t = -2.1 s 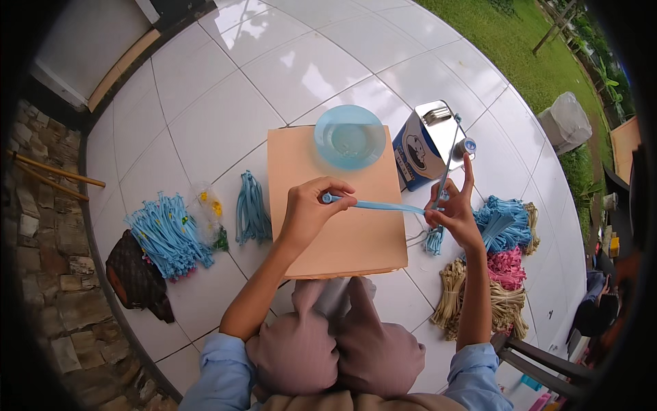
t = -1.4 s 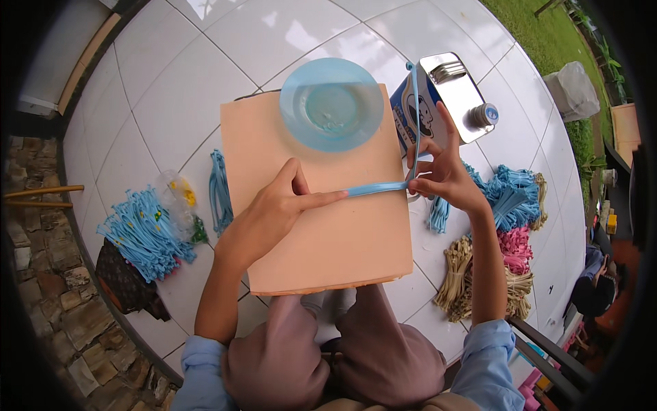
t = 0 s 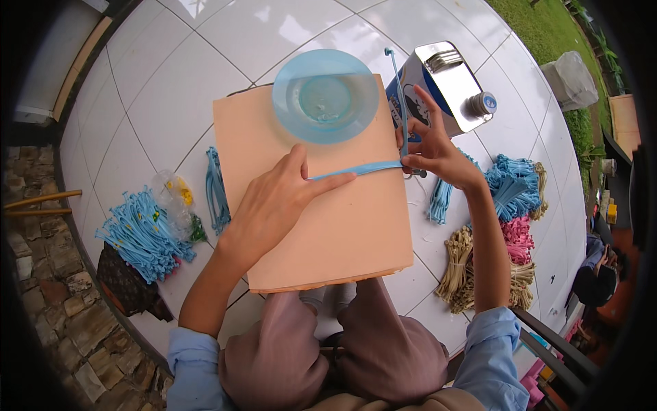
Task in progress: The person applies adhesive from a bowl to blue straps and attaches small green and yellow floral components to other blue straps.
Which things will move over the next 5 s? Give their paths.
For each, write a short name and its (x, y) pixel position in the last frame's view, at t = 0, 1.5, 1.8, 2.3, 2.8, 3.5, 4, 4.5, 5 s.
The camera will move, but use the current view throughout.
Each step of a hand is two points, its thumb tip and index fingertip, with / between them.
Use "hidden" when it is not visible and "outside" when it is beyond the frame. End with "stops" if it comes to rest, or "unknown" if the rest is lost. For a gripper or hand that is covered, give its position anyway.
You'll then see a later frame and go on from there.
light blue sandal strap: (388, 165) (382, 166) (372, 170) (384, 168) (511, 239) hidden outside (466, 351) (525, 212)
left hand: (315, 192)/(349, 180) (310, 197)/(347, 175) (302, 195)/(348, 176) (305, 194)/(345, 175) (297, 220)/(309, 202) unknown
right hand: (402, 161)/(414, 90) (404, 158)/(378, 161) (402, 164)/(381, 167) (401, 155)/(411, 125) (546, 250)/(598, 138) unknown

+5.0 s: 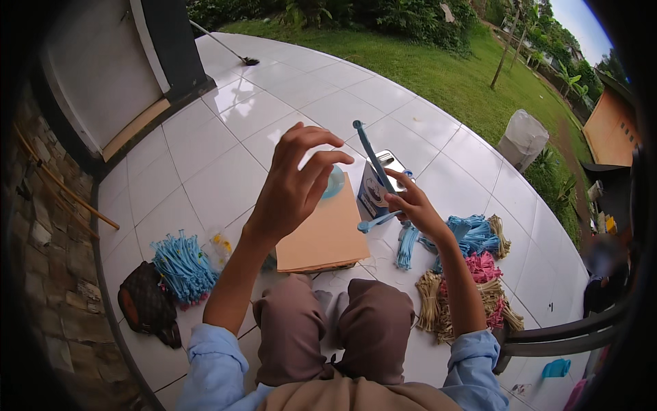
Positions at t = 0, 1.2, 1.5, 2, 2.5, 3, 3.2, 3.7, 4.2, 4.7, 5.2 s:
light blue sandal strap: (388, 187) (353, 208) (354, 210) (353, 211) (352, 210) (350, 210) (349, 210) (344, 211) (351, 210) (353, 211) (369, 201)
left hand: (328, 167)/(342, 161) (325, 226)/(336, 212) (323, 227)/(335, 213) (325, 227)/(336, 212) (324, 225)/(337, 211) (325, 225)/(338, 213) (325, 225)/(338, 213) (324, 224)/(337, 212) (324, 224)/(337, 212) (325, 224)/(335, 212) (331, 206)/(339, 198)
right hand: (389, 187)/(386, 170) (360, 213)/(360, 195) (360, 221)/(369, 201) (362, 221)/(365, 204) (364, 224)/(357, 202) (364, 220)/(332, 191) (365, 222)/(331, 191) (365, 222)/(348, 204) (364, 223)/(348, 212) (362, 218)/(364, 198) (387, 218)/(390, 178)

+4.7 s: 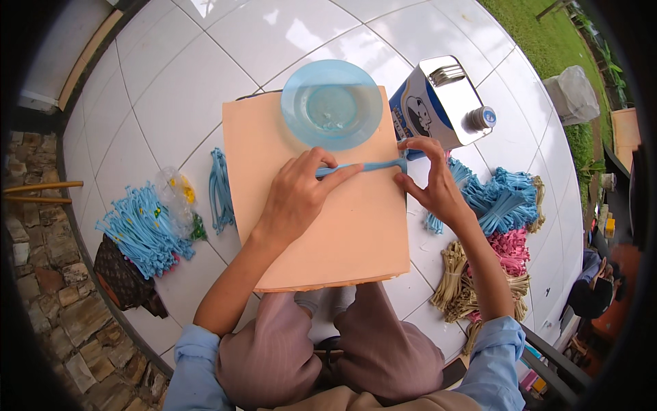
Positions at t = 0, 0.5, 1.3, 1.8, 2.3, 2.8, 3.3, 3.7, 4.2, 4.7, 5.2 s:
light blue sandal strap: (387, 164) (452, 216) (187, 196) (224, 183) hidden hidden hidden hidden hidden hidden hidden
light blue sandal strap: hidden hidden hidden hidden hidden hidden hidden (453, 210) (498, 212) (449, 219) (447, 197)
left hand: (332, 185)/(353, 166) (358, 207)/(381, 193) (199, 222)/(198, 202) (226, 207)/(210, 193) (92, 308)/(90, 209) (449, 228)/(448, 219) (424, 224)/(431, 210) (417, 221)/(427, 210) (427, 212)/(432, 199) (418, 223)/(428, 189) (429, 213)/(445, 197)
right hand: (399, 175)/(412, 144) (470, 247)/(520, 186) (189, 215)/(198, 176) (237, 208)/(241, 185) (181, 340)/(86, 260) (437, 245)/(439, 235) (424, 222)/(436, 215) (459, 227)/(466, 221) (506, 226)/(523, 217) (451, 237)/(463, 230) (433, 211)/(454, 198)

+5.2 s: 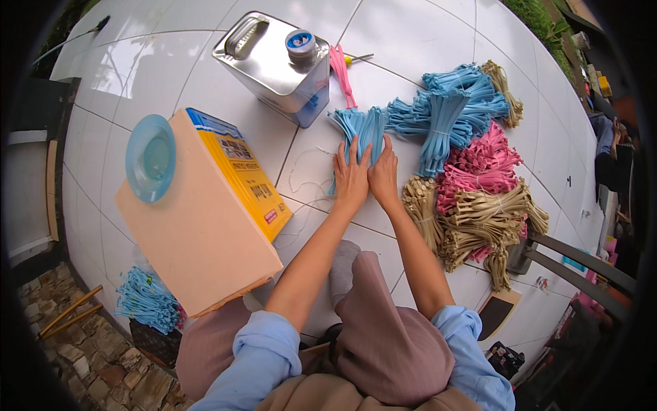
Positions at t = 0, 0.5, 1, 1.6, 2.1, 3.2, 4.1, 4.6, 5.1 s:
light blue sandal strap: (378, 139) (388, 164) (426, 172) (408, 175) (428, 152) (160, 217) (197, 268) (152, 286) (135, 326)
light blue sandal strap: hidden hidden hidden (339, 144) (339, 145) (58, 302) (214, 236) (203, 258) (203, 258)
left hand: (366, 166)/(371, 142) (353, 164)/(358, 145) (349, 165)/(351, 151) (369, 149)/(364, 147) (354, 159)/(335, 138) (98, 303)/(98, 283) (205, 243)/(204, 234) (129, 305)/(163, 253) (123, 345)/(161, 287)
right hand: (371, 161)/(385, 136) (391, 180)/(411, 155) (440, 195)/(458, 169) (420, 196)/(439, 165) (426, 176)/(445, 151) (216, 294)/(209, 163) (191, 279)/(177, 181) (135, 337)/(93, 207) (119, 383)/(64, 212)

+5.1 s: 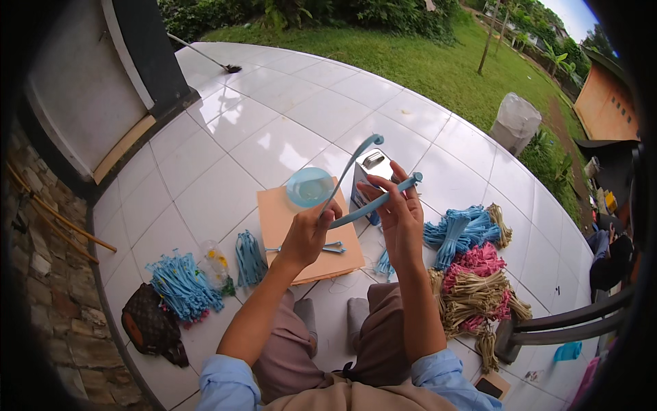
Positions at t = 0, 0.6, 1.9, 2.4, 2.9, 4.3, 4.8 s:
light blue sandal strap: (344, 211) (388, 165) (353, 223) (345, 220) (345, 221) (336, 222) (337, 223)
left hand: (337, 210)/(339, 219) (327, 174)/(318, 159) (311, 236)/(320, 225) (300, 238)/(319, 229) (302, 238)/(319, 229) (314, 244)/(328, 226) (315, 245)/(329, 227)
right hand: (396, 186)/(387, 164) (378, 197)/(374, 177) (363, 223)/(370, 182) (353, 219)/(358, 182) (354, 219)/(367, 182) (354, 218)/(323, 198) (352, 212)/(326, 195)

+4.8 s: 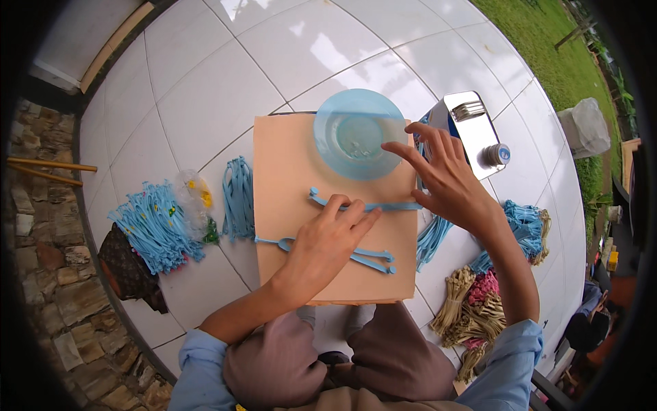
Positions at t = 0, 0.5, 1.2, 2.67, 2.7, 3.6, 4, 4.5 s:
light blue sandal strap: (392, 207) (386, 205) (398, 204) (361, 318) (344, 324) (231, 194) (220, 196) hidden
left hand: (345, 234)/(377, 209) (346, 235)/(376, 209) (342, 229)/(374, 206) (331, 322)/(365, 281) (318, 322)/(352, 286) (217, 177)/(206, 180) (207, 192)/(201, 185) (295, 221)/(293, 209)
right hand: (418, 188)/(388, 152) (416, 219)/(402, 208) (423, 190)/(438, 170) (380, 344)/(461, 307) (375, 348)/(454, 311) (230, 193)/(240, 180) (225, 199)/(240, 178) (331, 214)/(328, 187)

